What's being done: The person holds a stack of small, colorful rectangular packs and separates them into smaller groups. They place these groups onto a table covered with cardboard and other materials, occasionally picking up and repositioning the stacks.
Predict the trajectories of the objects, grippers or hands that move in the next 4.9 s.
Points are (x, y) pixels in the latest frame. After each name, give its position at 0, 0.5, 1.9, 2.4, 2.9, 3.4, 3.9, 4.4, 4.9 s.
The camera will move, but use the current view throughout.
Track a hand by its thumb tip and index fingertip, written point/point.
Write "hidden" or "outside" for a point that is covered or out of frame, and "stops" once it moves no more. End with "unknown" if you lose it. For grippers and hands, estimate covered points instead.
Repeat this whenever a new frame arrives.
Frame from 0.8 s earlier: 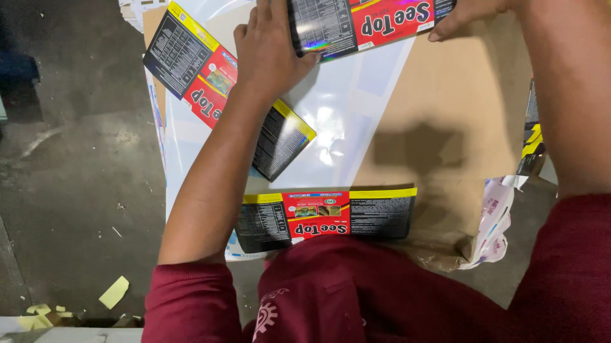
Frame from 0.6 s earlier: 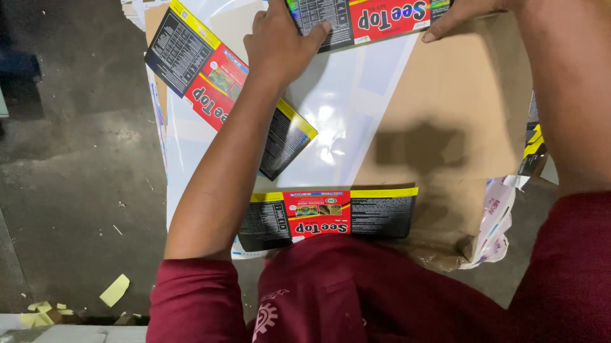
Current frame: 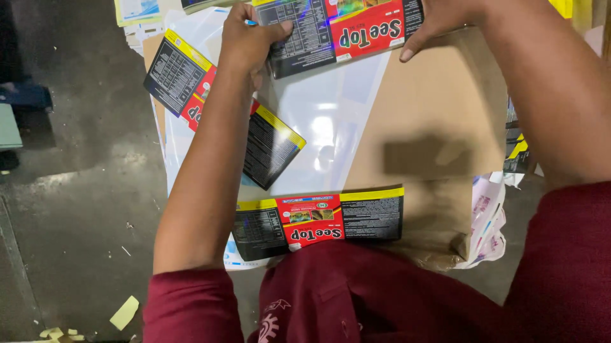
thick stack of See Top labels: (344, 27) (350, 46) (361, 35) (362, 41) (387, 56) (399, 51) (388, 69) (372, 63) (372, 63)
left hand: (288, 29)/(268, 21) (282, 72)/(252, 41) (277, 59)/(260, 33) (282, 45)/(272, 40) (389, 110)/(414, 18) (388, 96)/(441, 6) (393, 90)/outside (386, 68)/outside (375, 74)/outside
right hand: (406, 55)/(408, 20) (417, 46)/(441, 20) (446, 47)/(469, 3) (450, 58)/(458, 41) (431, 57)/(443, 55) (459, 46)/(449, 52) (469, 43)/(449, 46) (467, 81)/(481, 69) (457, 127)/(488, 107)

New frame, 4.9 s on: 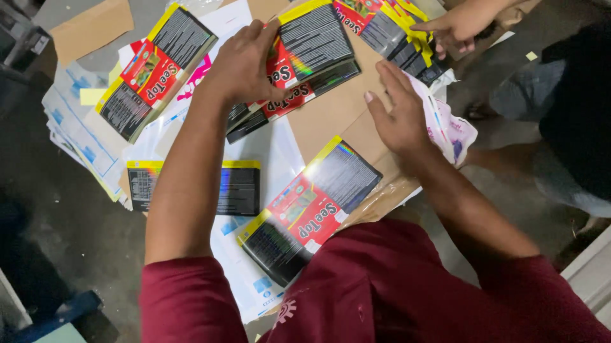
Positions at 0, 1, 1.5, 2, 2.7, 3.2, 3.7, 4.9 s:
smaller stack of See Top labels: (277, 67) (278, 84) (288, 117) (302, 158) (279, 179) (291, 206) (287, 210) (287, 224)
left hand: (282, 101)/(273, 21) (290, 120)/(282, 49) (276, 147)/(266, 126) (178, 227)/(187, 197) (236, 229)/(226, 227) (260, 252)/(248, 253) (253, 253)/(239, 247) (256, 267)/(229, 261)
right hand: (368, 96)/(379, 65) (367, 31)/(380, 6) unknown

